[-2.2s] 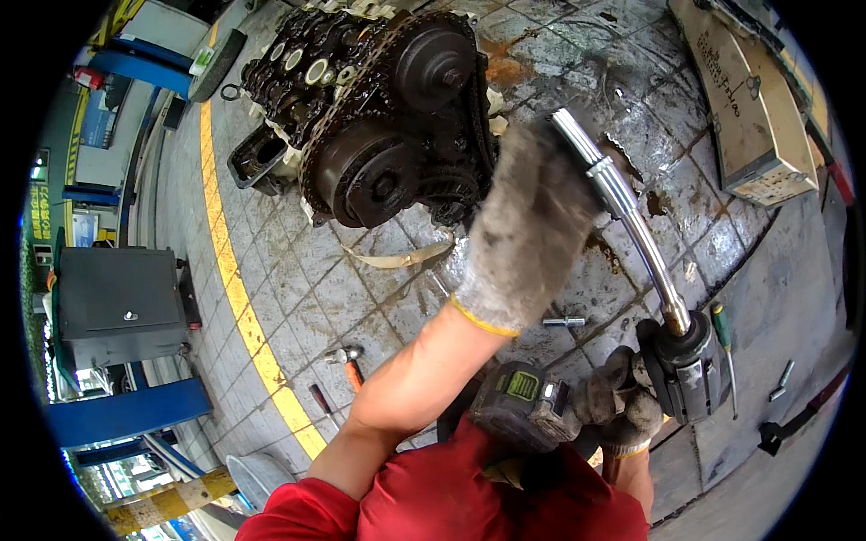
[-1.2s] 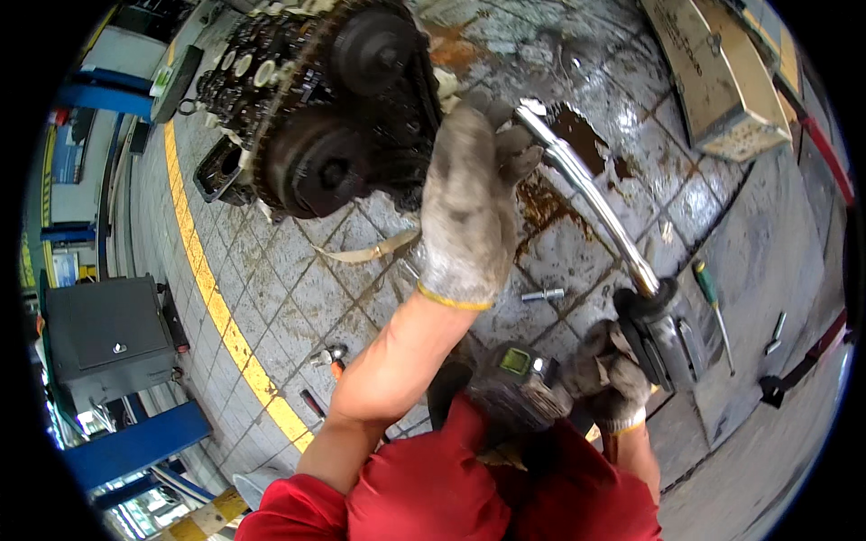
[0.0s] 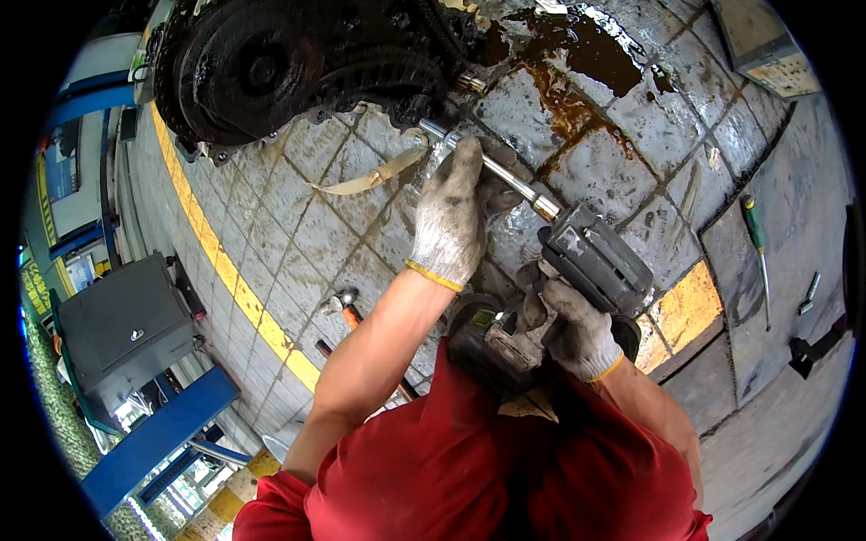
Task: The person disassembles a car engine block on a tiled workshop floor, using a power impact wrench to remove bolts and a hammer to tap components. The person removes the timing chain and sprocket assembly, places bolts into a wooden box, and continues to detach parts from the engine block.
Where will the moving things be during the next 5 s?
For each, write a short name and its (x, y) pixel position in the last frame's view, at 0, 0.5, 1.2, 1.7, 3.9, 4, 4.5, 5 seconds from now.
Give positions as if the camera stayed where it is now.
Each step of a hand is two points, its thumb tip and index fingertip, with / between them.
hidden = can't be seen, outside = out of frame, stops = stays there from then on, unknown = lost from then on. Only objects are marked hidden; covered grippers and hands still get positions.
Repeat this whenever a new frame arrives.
cordless impact wrench with extension and socket: (589, 261) (573, 246) (568, 243) (570, 241) (574, 230) (576, 232) stops
left hand: (468, 143)/(487, 151) (463, 137)/(482, 145) (456, 142)/(475, 141) (455, 134)/(477, 141) (459, 103)/(490, 125) (461, 104)/(481, 132) (480, 106)/(478, 133) (481, 106)/(480, 135)
right hand: (552, 292)/(540, 266) (543, 272)/(530, 252) (535, 275)/(524, 265) (537, 265)/(527, 266) (540, 252)/(528, 253) (540, 254)/(528, 258) (546, 252)/(535, 266) (544, 258)/(529, 254)

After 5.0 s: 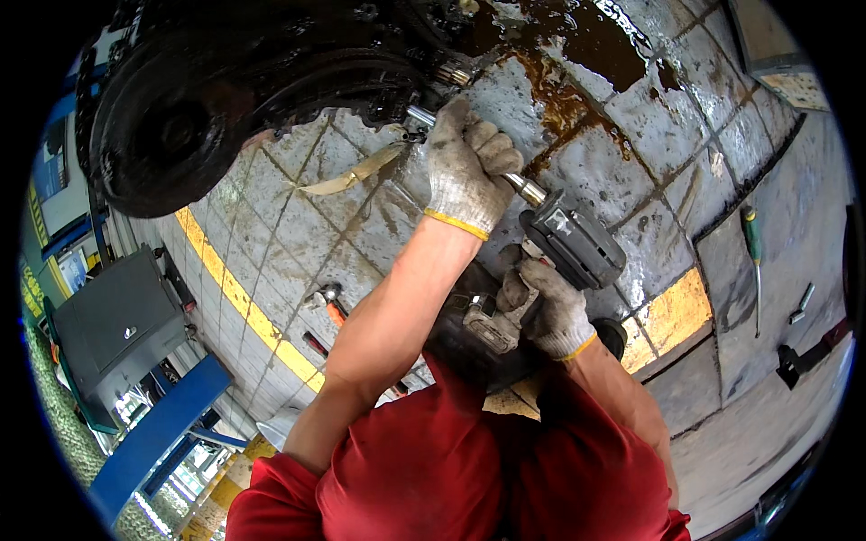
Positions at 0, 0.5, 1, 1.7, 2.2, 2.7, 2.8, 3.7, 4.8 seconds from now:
cordless impact wrench with extension and socket: (568, 243) (581, 241) (694, 287) (777, 358) (771, 341) (690, 374) stops
left hand: (465, 98)/(463, 133) (475, 94)/(482, 126) (538, 189)/(525, 175) (400, 183)/(398, 168) (404, 176)/(389, 160) (416, 153)/(399, 143) (418, 150)/(400, 139) (419, 149)/(407, 138) (428, 173)/(412, 161)
right hand: (529, 263)/(514, 257) (551, 265)/(530, 260) (663, 305)/(651, 279) (775, 348)/(776, 329) (764, 328)/(764, 332) (546, 180)/(552, 169) (508, 153)/(509, 138) (468, 124)/(465, 109) (426, 134)/(428, 115)

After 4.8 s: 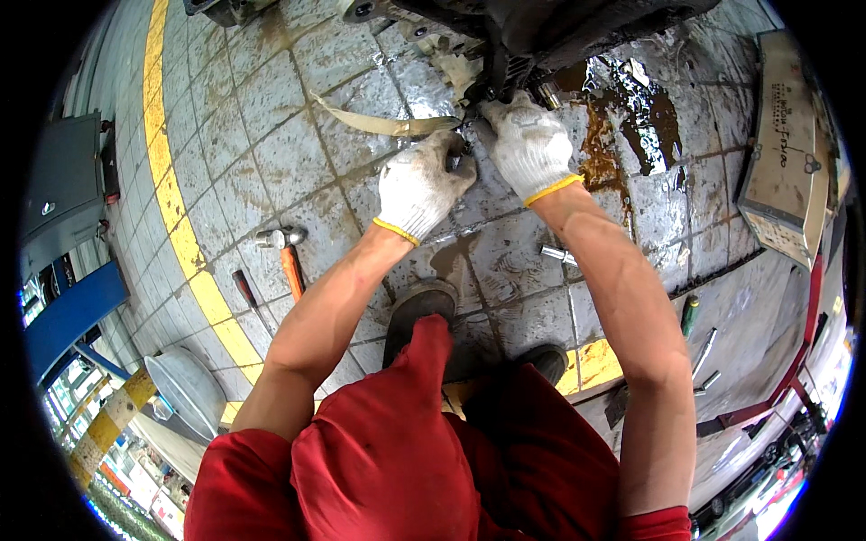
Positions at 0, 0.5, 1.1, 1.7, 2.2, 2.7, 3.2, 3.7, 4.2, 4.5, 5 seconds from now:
small black chain tensioner: (474, 119) (487, 132) (470, 128) (488, 137) (497, 153) (575, 172) (837, 238) (820, 185) (758, 133) (740, 130) (763, 141)
left hand: (471, 161)/(457, 142) (469, 170)/(452, 140) (450, 168)/(433, 147) (460, 170)/(450, 144) (485, 179)/(475, 136) (517, 204)/(523, 139) (597, 273)/(635, 240) (463, 240)/(470, 208) (406, 266)/(399, 237) (388, 273)/(382, 247) (390, 301)/(388, 271)
right hand: (481, 125)/(489, 109) (502, 127)/(510, 114) (487, 138)/(488, 120) (511, 152)/(528, 117) (510, 172)/(517, 139) (590, 186)/(590, 162) (836, 252)/(836, 236) (822, 186)/(821, 181) (768, 143)/(766, 139) (746, 136)/(746, 136) (771, 149)/(771, 141)

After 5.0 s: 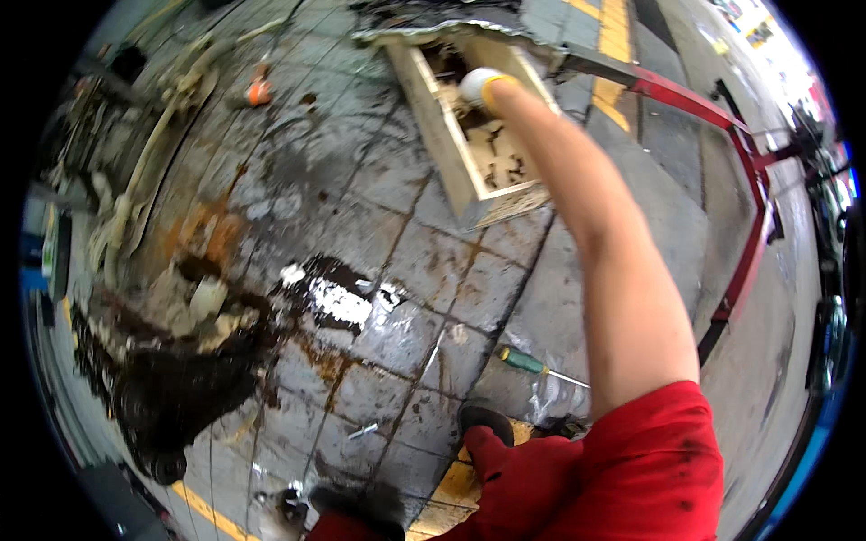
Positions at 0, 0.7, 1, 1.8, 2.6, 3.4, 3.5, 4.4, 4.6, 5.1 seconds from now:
cordless impact wrench with extension and socket: (564, 429) (564, 429) (564, 429) (564, 429) (564, 429) (564, 429) (564, 429) (623, 394) (627, 393) (464, 431)
left hand: (302, 506)/(291, 492) (297, 457)/(289, 441) (317, 421)/(311, 405) (247, 406)/(242, 380) (258, 353)/(272, 353) (257, 348)/(269, 357) (251, 348)/(272, 352) (324, 389)/(323, 381) (329, 400)/(336, 395) (318, 413)/(330, 375)
right hand: (484, 112)/(479, 105) (410, 309)/(407, 279) (348, 493)/(346, 485) (342, 514)/(345, 512) (354, 507)/(356, 508) (358, 501)/(361, 506) (360, 501)/(361, 503) (615, 398)/(607, 393) (612, 394)/(609, 390) (447, 449)/(454, 428)

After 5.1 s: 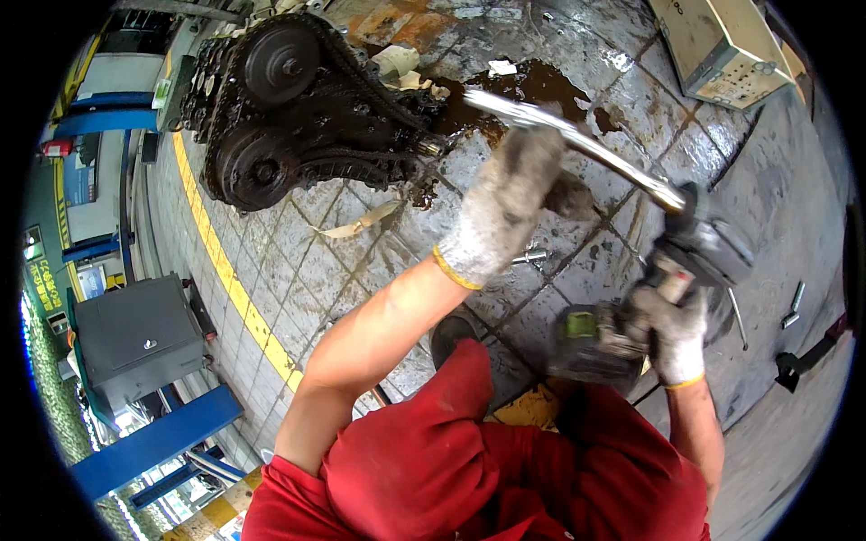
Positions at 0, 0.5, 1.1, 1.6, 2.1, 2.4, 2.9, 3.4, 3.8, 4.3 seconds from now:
cordless impact wrench with extension and socket: (697, 250) (558, 198) (535, 178) (530, 190) (543, 190) (538, 193) (616, 240) (627, 258) (605, 252) (534, 222)
small dark bolt: hidden hidden hidden hidden hidden hidden (410, 70) (419, 100) hidden hidden
left hand: (552, 149)/(562, 130) (384, 80)/(446, 86) (369, 71)/(422, 68) (360, 64)/(432, 93) (364, 66)/(433, 81) (383, 64)/(449, 80) (371, 108)/(405, 87) (397, 103)/(417, 90) (423, 143)/(437, 134) (460, 168)/(472, 155)
right hand: (641, 294)/(652, 272) (531, 241)/(525, 209) (506, 234)/(502, 200) (485, 249)/(485, 230) (497, 236)/(496, 213) (512, 223)/(511, 188) (606, 276)/(580, 247) (617, 300)/(590, 234) (590, 282)/(573, 248) (516, 247)/(497, 247)

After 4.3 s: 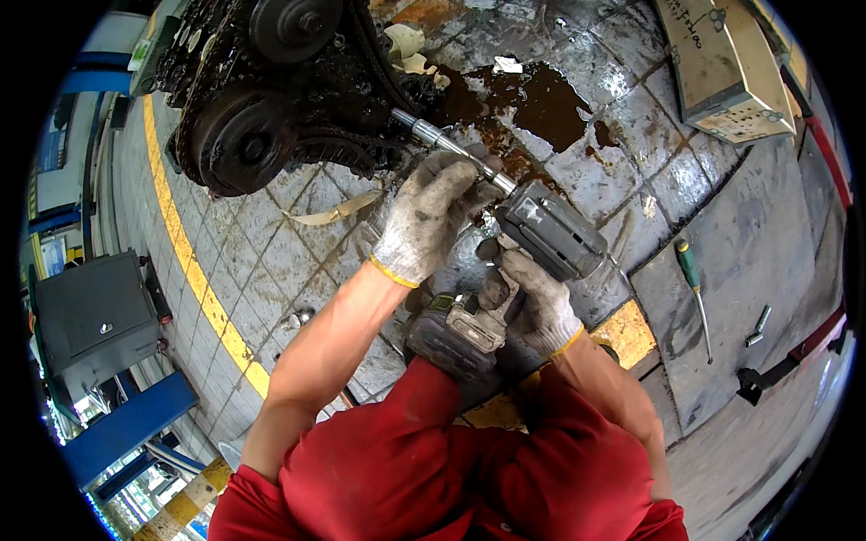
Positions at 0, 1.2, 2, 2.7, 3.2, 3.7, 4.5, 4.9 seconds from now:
cordless impact wrench with extension and socket: (545, 235) (528, 232) (536, 227) (542, 226) (561, 242) (702, 305) (730, 265) (791, 288)
small dark bolt: hidden hidden hidden hidden (411, 100) (441, 88) (535, 62) hidden
left hand: (466, 167)/(478, 154) (452, 148)/(465, 147) (422, 146)/(429, 137) (409, 123)/(410, 119) (411, 126)/(411, 121) (502, 77)/(502, 72) (512, 43)/(534, 45) (501, 72)/(495, 72)
right hand: (510, 254)/(489, 251) (484, 256)/(480, 232) (502, 249)/(491, 228) (513, 249)/(495, 227) (532, 267)/(520, 231) (642, 333)/(640, 303) (693, 304)/(682, 267) (769, 298)/(756, 262)

